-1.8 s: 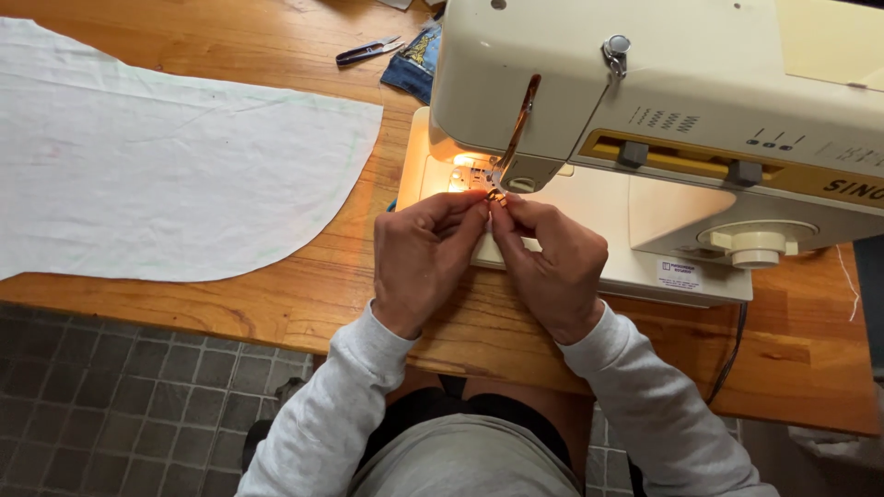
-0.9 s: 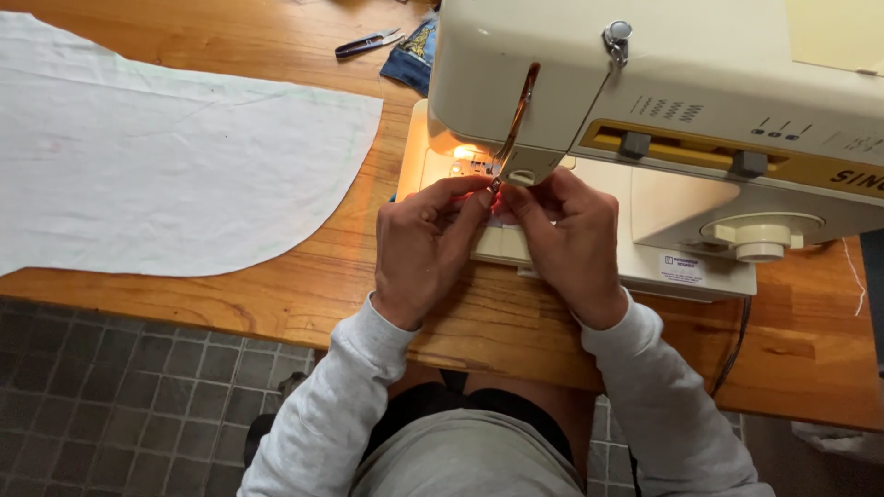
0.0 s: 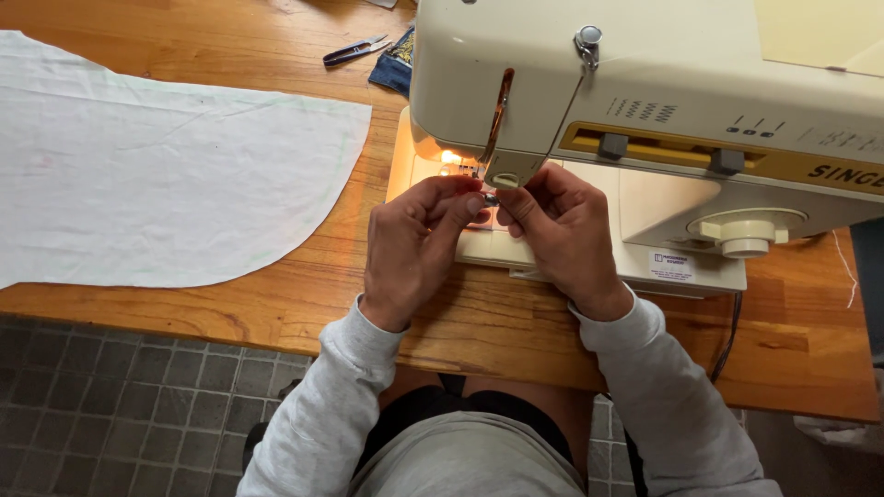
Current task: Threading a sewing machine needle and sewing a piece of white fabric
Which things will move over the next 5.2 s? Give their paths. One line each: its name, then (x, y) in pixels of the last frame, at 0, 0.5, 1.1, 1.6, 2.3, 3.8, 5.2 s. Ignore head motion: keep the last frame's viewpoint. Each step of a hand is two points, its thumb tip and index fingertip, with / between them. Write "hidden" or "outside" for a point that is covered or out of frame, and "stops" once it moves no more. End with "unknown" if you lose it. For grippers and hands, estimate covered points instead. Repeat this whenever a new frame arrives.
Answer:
small metal presser foot: (489, 200) (488, 206) (475, 210) (480, 211) (466, 214) (467, 176) (462, 175)
left hand: (479, 198)/(480, 183) (484, 204)/(482, 187) (466, 206)/(468, 191) (475, 211)/(472, 197) (462, 214)/(459, 201) (464, 174)/(453, 177) (450, 179)/(447, 159)
right hand: (498, 186)/(499, 197) (493, 185)/(499, 199) (484, 201)/(485, 202) (491, 200)/(492, 204) (471, 200)/(468, 202) (503, 177)/(510, 203) (514, 169)/(518, 189)

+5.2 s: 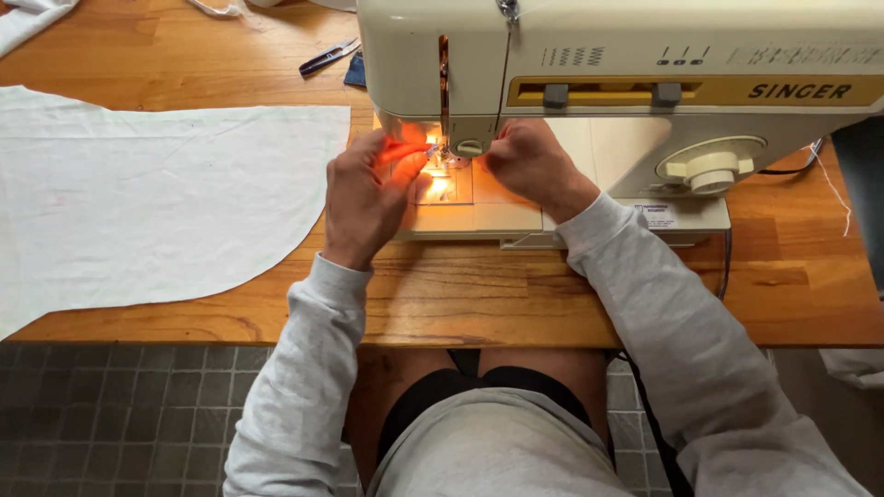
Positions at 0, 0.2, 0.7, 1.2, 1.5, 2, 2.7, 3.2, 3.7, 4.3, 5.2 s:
left hand: (429, 162)/(424, 143) (425, 152)/(418, 139) (438, 157)/(424, 143) (451, 161)/(436, 117) (440, 164)/(447, 122) (449, 159)/(426, 127) (448, 158)/(430, 126) (440, 149)/(422, 134) (429, 150)/(421, 140) (434, 156)/(424, 139) (443, 150)/(431, 139)
right hand: (494, 148)/(501, 165) (498, 150)/(504, 166) (468, 179)/(493, 175) (462, 176)/(499, 192) (452, 175)/(513, 181) (460, 175)/(495, 187) (487, 160)/(500, 173) (496, 163)/(496, 176) (483, 155)/(494, 176) (489, 161)/(498, 176) (492, 152)/(494, 167)

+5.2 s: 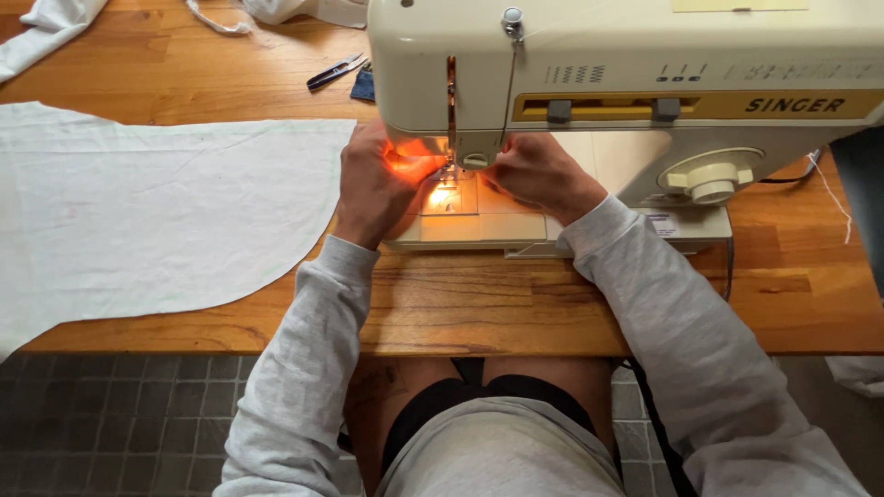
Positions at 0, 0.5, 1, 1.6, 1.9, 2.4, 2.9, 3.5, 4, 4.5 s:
left hand: (446, 161)/(433, 150) (441, 163)/(425, 158) (433, 163)/(425, 146) (444, 158)/(432, 144) (433, 154)/(423, 140) (445, 161)/(431, 145) (444, 160)/(432, 148) (429, 160)/(418, 144) (412, 171)/(426, 150) (415, 161)/(419, 153)
right hand: (493, 162)/(495, 176) (492, 168)/(495, 186) (495, 168)/(494, 183) (487, 163)/(489, 179) (492, 168)/(487, 184) (485, 163)/(489, 180) (489, 162)/(493, 179) (493, 164)/(494, 182) (477, 170)/(505, 184) (482, 165)/(492, 160)

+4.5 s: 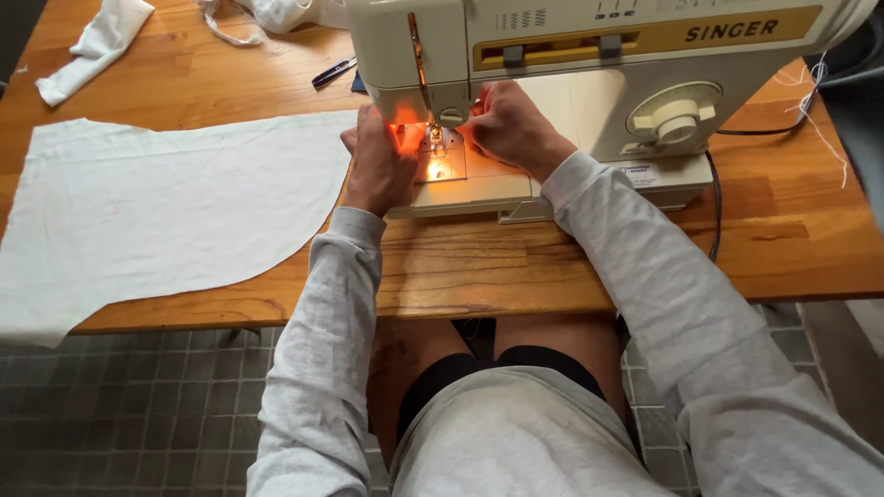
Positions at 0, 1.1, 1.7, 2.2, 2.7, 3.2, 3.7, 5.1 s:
left hand: (409, 135)/(412, 128) (418, 133)/(423, 119) (433, 138)/(424, 122) (422, 134)/(420, 126) (446, 177)/(432, 172) (414, 180)/(410, 189) (388, 168)/(388, 177) (351, 76)/(356, 72)
right hand: (470, 135)/(478, 127) (442, 136)/(485, 141) (478, 143)/(489, 138) (472, 136)/(489, 135) (456, 141)/(479, 145) (468, 149)/(490, 163) (413, 180)/(413, 138) (360, 194)/(411, 130)

